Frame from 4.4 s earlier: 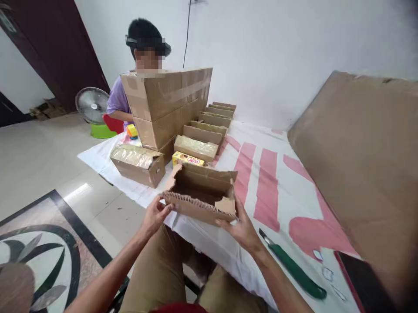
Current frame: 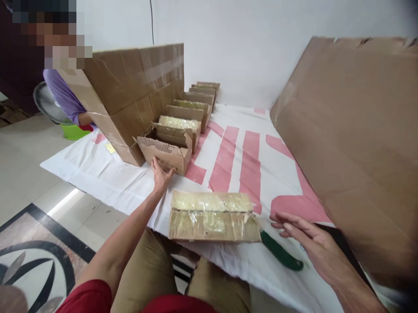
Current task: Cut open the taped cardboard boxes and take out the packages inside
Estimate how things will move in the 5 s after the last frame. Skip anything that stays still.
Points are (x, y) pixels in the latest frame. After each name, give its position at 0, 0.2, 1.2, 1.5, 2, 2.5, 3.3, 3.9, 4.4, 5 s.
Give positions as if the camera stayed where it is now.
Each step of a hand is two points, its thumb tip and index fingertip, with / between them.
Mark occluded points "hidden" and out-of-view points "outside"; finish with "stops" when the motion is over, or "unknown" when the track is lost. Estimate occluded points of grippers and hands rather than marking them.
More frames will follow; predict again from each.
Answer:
small taped cardboard box: (214, 217) (214, 217) (203, 216) (203, 214) (202, 213) (202, 214) (207, 216) (206, 213) (202, 215) (203, 215)
green utility knife: (280, 250) (280, 250) (280, 250) (280, 250) (280, 250) (280, 250) (297, 238) (196, 199) (195, 204) (209, 207)
left hand: (176, 168)/(154, 156) (166, 188)/(159, 177) (170, 200)/(168, 181) (178, 200)/(175, 185) (177, 200)/(174, 186) (176, 200)/(173, 186) (175, 194)/(178, 182) (174, 197)/(179, 183) (173, 199)/(179, 184) (171, 200)/(178, 185)
right hand: (283, 223)/(275, 217) (272, 244)/(264, 230) (269, 247)/(267, 234) (266, 231)/(259, 225) (258, 217)/(252, 218) (311, 246)/(303, 242) (296, 233)/(286, 231) (206, 202)/(209, 202) (213, 209)/(215, 210) (224, 209)/(225, 211)

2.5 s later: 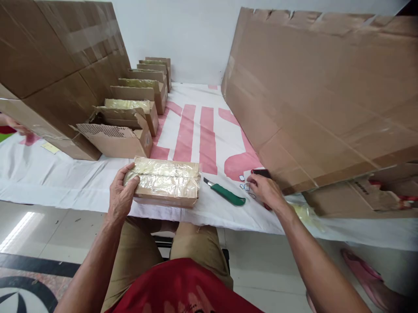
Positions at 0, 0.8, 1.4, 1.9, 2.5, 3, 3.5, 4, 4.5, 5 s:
small taped cardboard box: (165, 182) (163, 183) (162, 182) (158, 185) (160, 184) (163, 180) (163, 182) (158, 183) (152, 192) (157, 187)
green utility knife: (225, 192) (233, 175) (153, 168) (154, 173) (165, 172) (183, 171) (203, 187) (222, 202) stops
left hand: (137, 176)/(133, 165) (134, 170)/(137, 159) (136, 175)/(139, 161) (135, 177)/(139, 162) (133, 178)/(138, 164) (133, 178)/(138, 164) (133, 176)/(134, 162) (131, 185)/(130, 178) (129, 199)/(127, 200) (132, 202)/(132, 201)
right hand: (250, 182)/(246, 181) (233, 173)/(230, 175) (163, 169)/(167, 169) (170, 173)/(174, 175) (179, 170)/(181, 172) (199, 171)/(201, 176) unknown

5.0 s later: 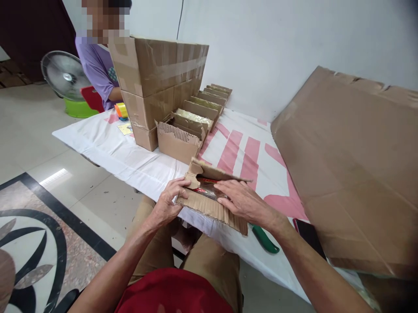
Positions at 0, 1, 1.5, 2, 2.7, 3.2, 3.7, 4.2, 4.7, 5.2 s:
small taped cardboard box: (216, 197) (220, 195) (231, 169) (233, 166) stops
red and white rice cracker bag: (207, 187) (289, 155) (364, 177) (282, 178) (355, 182) hidden (219, 187) (182, 165) (172, 152) (171, 154)
left hand: (183, 200)/(186, 200) (191, 191)/(196, 186) (206, 172)/(212, 165) (202, 171)/(222, 173) (249, 177)/(249, 135) unknown
right hand: (220, 194)/(215, 185) (329, 166)/(328, 164) outside/(413, 193) (315, 204)/(304, 195) (414, 203)/(360, 183) unknown

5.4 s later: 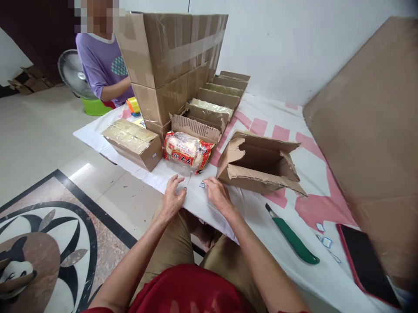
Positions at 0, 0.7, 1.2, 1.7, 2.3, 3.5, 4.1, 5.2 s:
small taped cardboard box: (259, 165) (259, 165) (259, 165) (259, 165) (259, 165) (259, 165) (266, 169) (198, 139)
red and white rice cracker bag: (187, 150) (187, 150) (187, 150) (187, 150) (195, 148) (209, 123) stops
small white label: (202, 184) (269, 222) (338, 261) hidden hidden hidden hidden hidden
left hand: (183, 188)/(184, 179) (183, 192)/(182, 187) (184, 193)/(183, 188) (180, 178)/(175, 166) (200, 165)/(181, 150) (227, 184)/(222, 158) (238, 162)/(228, 150) (194, 163)/(188, 151)
right hand: (208, 187)/(200, 185) (293, 238)/(282, 234) (345, 267)/(328, 252) (286, 246)/(278, 239) (222, 200)/(214, 197) (299, 215)/(301, 205) (301, 171)/(297, 168) (220, 157)/(217, 152)

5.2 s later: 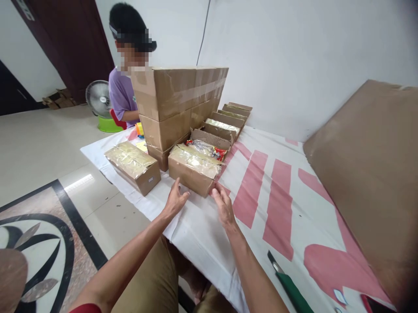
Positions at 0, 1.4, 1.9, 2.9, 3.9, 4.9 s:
small taped cardboard box: (133, 167) (235, 234) (240, 240) (231, 235) (241, 239) (242, 261)
green utility knife: (291, 289) (291, 289) (290, 294) (234, 228) (352, 300) hidden
left hand: (188, 191)/(184, 177) (202, 236)/(191, 210) (209, 217)/(209, 202) (208, 220)/(212, 203) (206, 219)/(211, 205) (189, 239)/(198, 236)
right hand: (214, 189)/(213, 182) (270, 291)/(271, 267) (294, 301)/(292, 286) (242, 235)/(238, 225) outside/(349, 299) outside

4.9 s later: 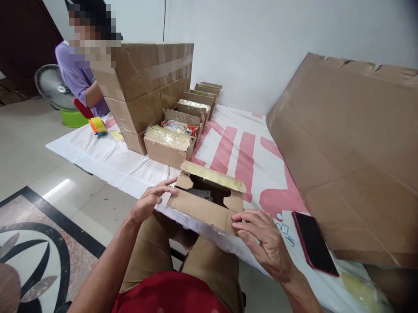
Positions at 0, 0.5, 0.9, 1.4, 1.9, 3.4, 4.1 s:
green and white drink carton: (201, 194) (201, 194) (201, 194) (188, 186) (219, 180) hidden (144, 169)
left hand: (167, 194)/(176, 192) (195, 195)/(195, 200) (190, 188)/(187, 175) (191, 191)/(184, 174) (195, 181)/(188, 160) (167, 145)/(168, 117) (144, 172)/(147, 163)
right hand: (242, 228)/(234, 228) (218, 193)/(213, 180) (218, 181)/(212, 175) (201, 195)/(199, 191) (230, 193)/(224, 171) (226, 164)/(232, 134) (164, 177)/(168, 165)

